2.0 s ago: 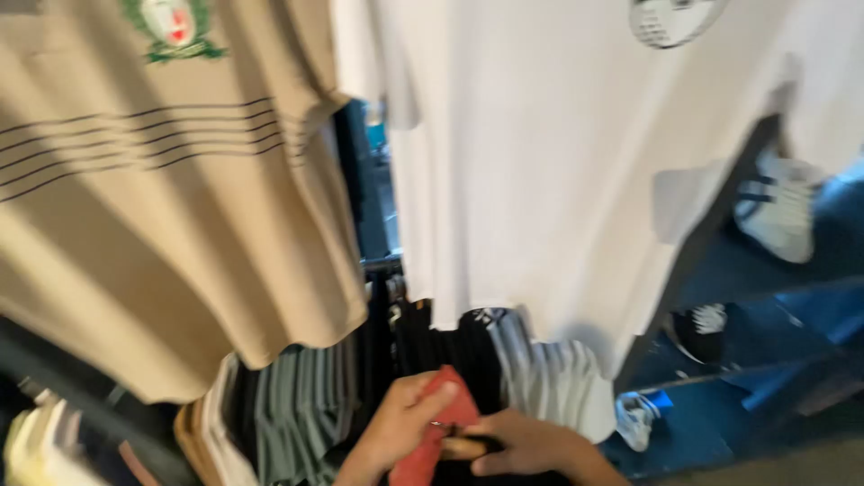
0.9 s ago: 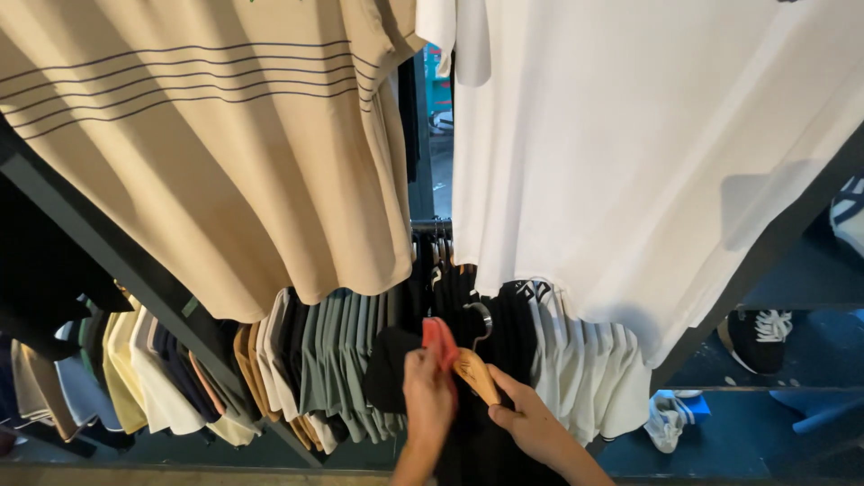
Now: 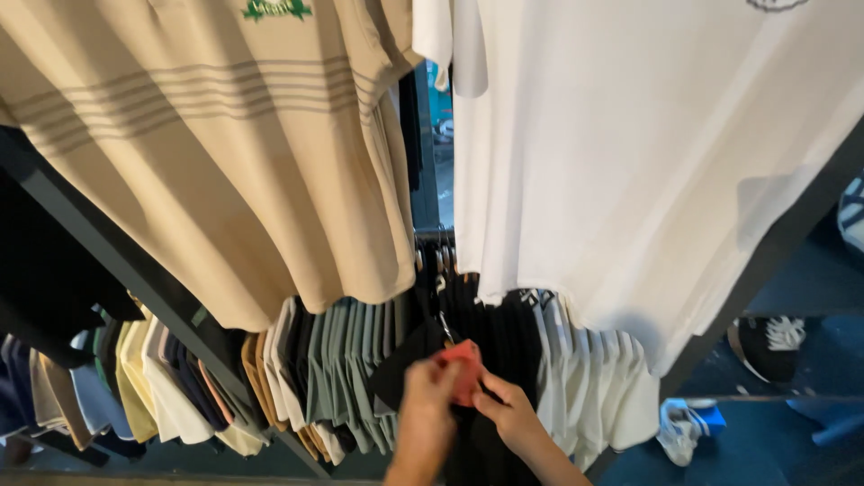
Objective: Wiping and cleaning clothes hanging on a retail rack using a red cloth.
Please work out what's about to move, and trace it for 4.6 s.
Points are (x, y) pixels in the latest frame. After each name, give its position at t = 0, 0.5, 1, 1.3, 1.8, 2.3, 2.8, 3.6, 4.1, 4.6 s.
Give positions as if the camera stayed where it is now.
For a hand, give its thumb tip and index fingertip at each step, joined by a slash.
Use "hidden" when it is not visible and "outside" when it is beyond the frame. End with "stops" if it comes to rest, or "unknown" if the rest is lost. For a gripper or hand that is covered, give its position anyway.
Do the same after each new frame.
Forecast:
red cloth: (462, 370) (389, 393) (438, 404) (425, 350) (421, 372) (447, 419) (441, 394) (406, 397) (412, 361) (424, 270)
black shirt on wooden hanger: (475, 439) (458, 428) (478, 448) (458, 451) (468, 453) (477, 431) (471, 429) (437, 369) (442, 384) (434, 373)
left hand: (452, 390)/(455, 362) (378, 394)/(376, 375) (412, 376)/(427, 362) (429, 361)/(450, 344) (408, 344)/(420, 351) (465, 408)/(454, 403) (454, 377)/(446, 371) (406, 364)/(413, 347) (425, 353)/(422, 333) (419, 240)/(414, 252)
right hand: (477, 400)/(471, 367) (472, 421)/(465, 385) (474, 425)/(463, 395) (477, 435)/(462, 397) (486, 439)/(470, 402) (491, 444)/(487, 414) (483, 465)/(483, 409) (442, 334)/(450, 298) (441, 316)/(448, 303) (446, 324)/(462, 309)

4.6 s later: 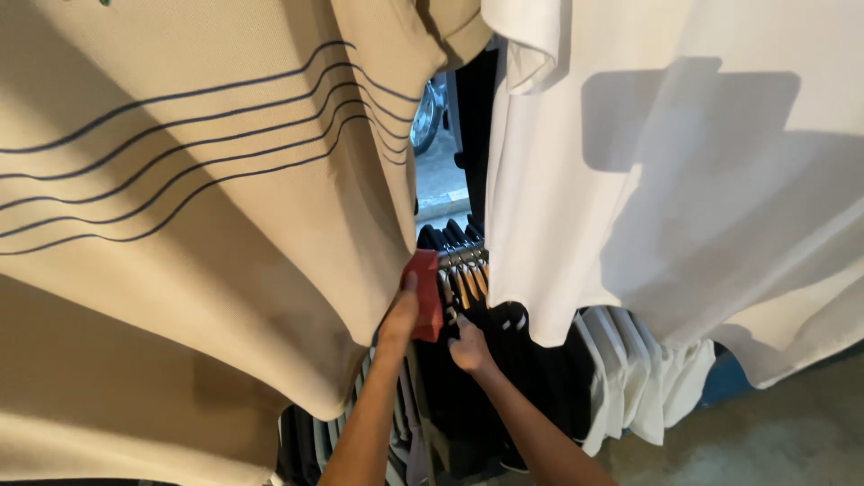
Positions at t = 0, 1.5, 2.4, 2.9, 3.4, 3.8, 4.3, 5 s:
red cloth: (424, 294) (500, 369) (576, 481) outside (589, 483) (537, 453) (557, 437) (601, 420)
left hand: (411, 261)/(400, 271) (528, 400)/(506, 370) (561, 436)/(553, 419) outside outside/(620, 475) (526, 452)/(528, 406) (564, 441)/(570, 431) (621, 438)/(622, 412)
right hand: (451, 338)/(460, 312) (565, 453)/(547, 396) outside/(598, 467) outside/(578, 454) outside/(571, 474) outside/(565, 457) outside/(570, 477) outside/(580, 485)

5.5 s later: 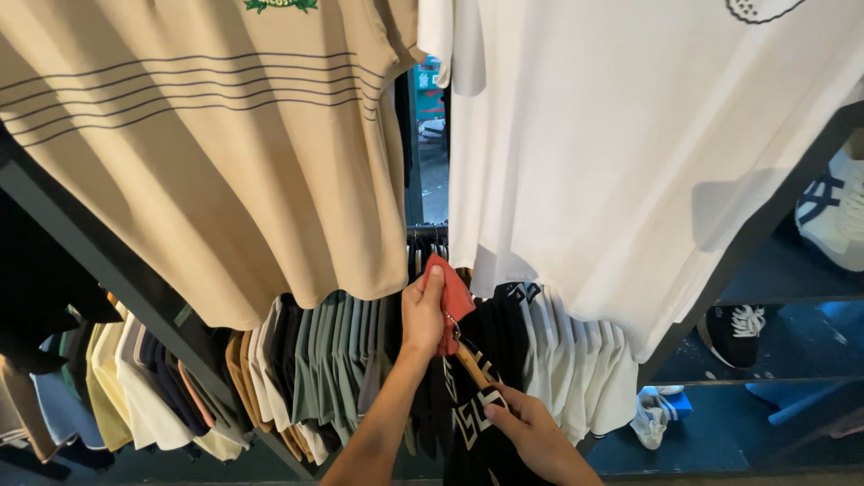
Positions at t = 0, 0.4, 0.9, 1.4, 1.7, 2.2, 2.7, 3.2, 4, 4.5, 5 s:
red cloth: (447, 297) (462, 330) (443, 359) (397, 359) (428, 353) (428, 297) (424, 321) (403, 322) (434, 315) (430, 301) (426, 313)
black shirt with white patterned collar on hanger: (479, 443) (480, 446) (470, 439) (465, 436) (457, 421) (442, 360) (440, 359) (432, 348) (425, 368) (425, 368) hidden
left hand: (435, 270)/(453, 292) (460, 347)/(466, 334) (448, 369)/(452, 364) (381, 347)/(395, 356) (423, 332)/(425, 336) (424, 277)/(420, 280) (431, 287)/(435, 281) (416, 270)/(421, 283) (422, 290)/(425, 295) (419, 289)/(419, 284) (410, 297)/(413, 298)
right hand: (491, 410)/(484, 390) (483, 411)/(493, 363) (472, 428)/(478, 377) (464, 413)/(469, 371) (454, 382)/(462, 342) (438, 301)/(441, 275) (444, 312)/(457, 285) (439, 310)/(448, 281) (443, 310)/(441, 308) (456, 313)/(456, 303) (435, 289)/(450, 294)

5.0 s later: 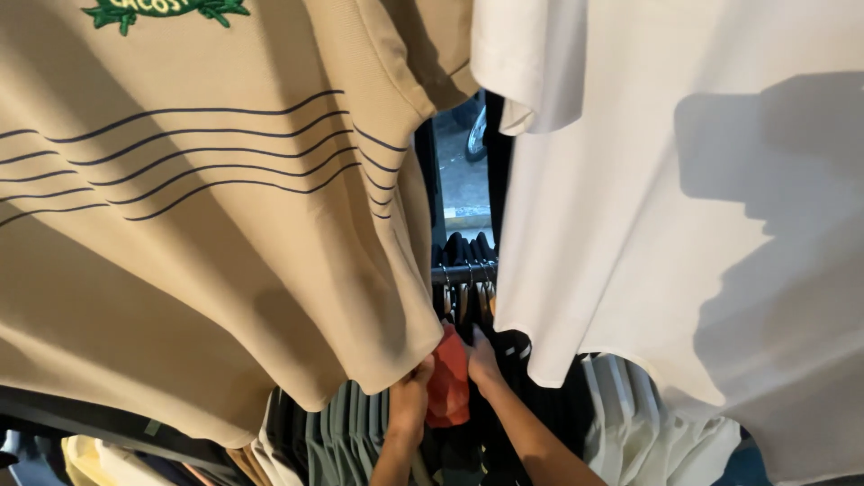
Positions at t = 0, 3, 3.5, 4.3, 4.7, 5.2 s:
red cloth: (448, 378) hidden (479, 368) (484, 360) (486, 373) (496, 348)
black collared shirt on wooden hanger: (475, 412) (491, 433) (501, 443) (500, 437) (509, 449) (505, 448)
right hand: (453, 334)/(470, 329) (492, 383)/(478, 378) (507, 412)/(501, 403) (497, 444)/(501, 407) (513, 438)/(499, 408) (514, 439)/(503, 417)

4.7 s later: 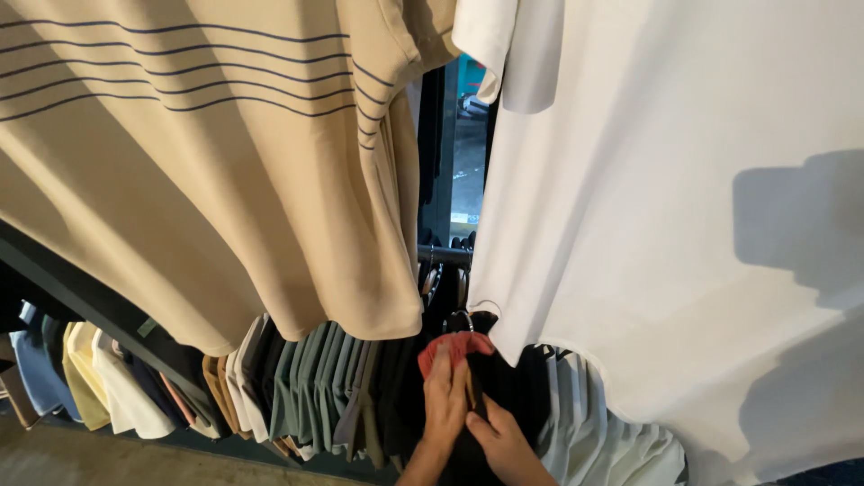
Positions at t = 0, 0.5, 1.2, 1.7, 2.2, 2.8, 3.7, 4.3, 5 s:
red cloth: (455, 351) (466, 325) (410, 299) (420, 310) (415, 310) (430, 336) (451, 323) (446, 389) (440, 413)
black collared shirt on wooden hanger: (466, 432) (463, 433) (449, 390) (429, 393) (428, 381) hidden hidden hidden hidden
black shirt with small chest lettering on hanger: hidden hidden hidden hidden (452, 389) (446, 389) (461, 449) outside outside
left hand: (464, 362)/(474, 354) (455, 353)/(475, 329) (394, 297)/(390, 290) (407, 300)/(405, 288) (403, 297)/(404, 285) (416, 323)/(410, 310) (461, 352)/(461, 317) (455, 418)/(462, 393) (459, 442)/(454, 406)
right hand: (471, 421)/(465, 394) (473, 425)/(467, 404) (438, 359)/(459, 326) (438, 335)/(455, 321) (452, 356)/(472, 338) (462, 333)/(464, 331) (469, 405)/(472, 378) (485, 445)/(485, 410) (474, 469)/(479, 434)

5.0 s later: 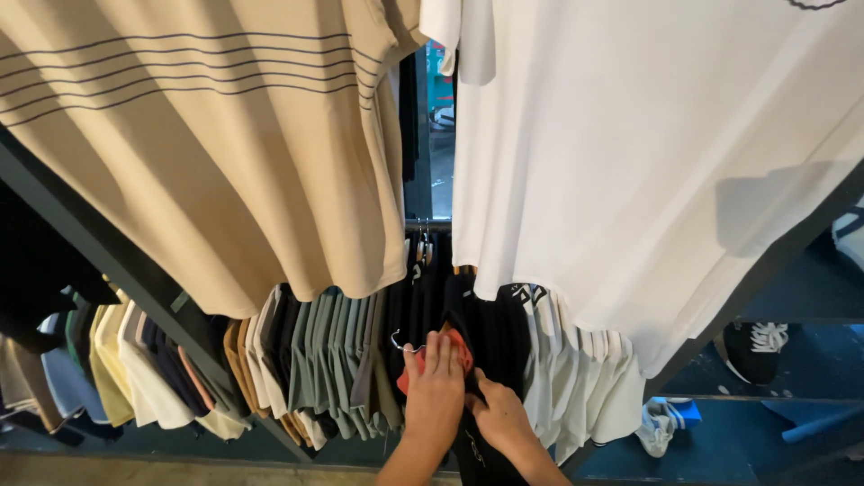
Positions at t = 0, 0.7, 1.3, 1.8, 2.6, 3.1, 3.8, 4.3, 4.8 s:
red cloth: (439, 359) (412, 397) (441, 358) (408, 310) (423, 322) (419, 317) (460, 301) (466, 314) (432, 320)
black shirt with small chest lettering on hanger: (479, 439) (479, 443) (486, 449) (475, 435) (448, 366) (447, 363) hidden hidden hidden
left hand: (457, 381)/(450, 352) (421, 380)/(410, 376) (450, 373)/(430, 356) (384, 280)/(405, 285) (405, 296)/(417, 306) (401, 294)/(415, 310) (442, 273)/(454, 283) (451, 282)/(456, 293) (400, 296)/(410, 301)
right hand: (470, 400)/(473, 375) (477, 411)/(477, 380) (489, 412)/(479, 393) (478, 409)/(469, 399) (446, 310)/(444, 303) (446, 301)/(451, 289) (446, 291)/(442, 286) (464, 318)/(466, 305) (464, 344)/(474, 318)

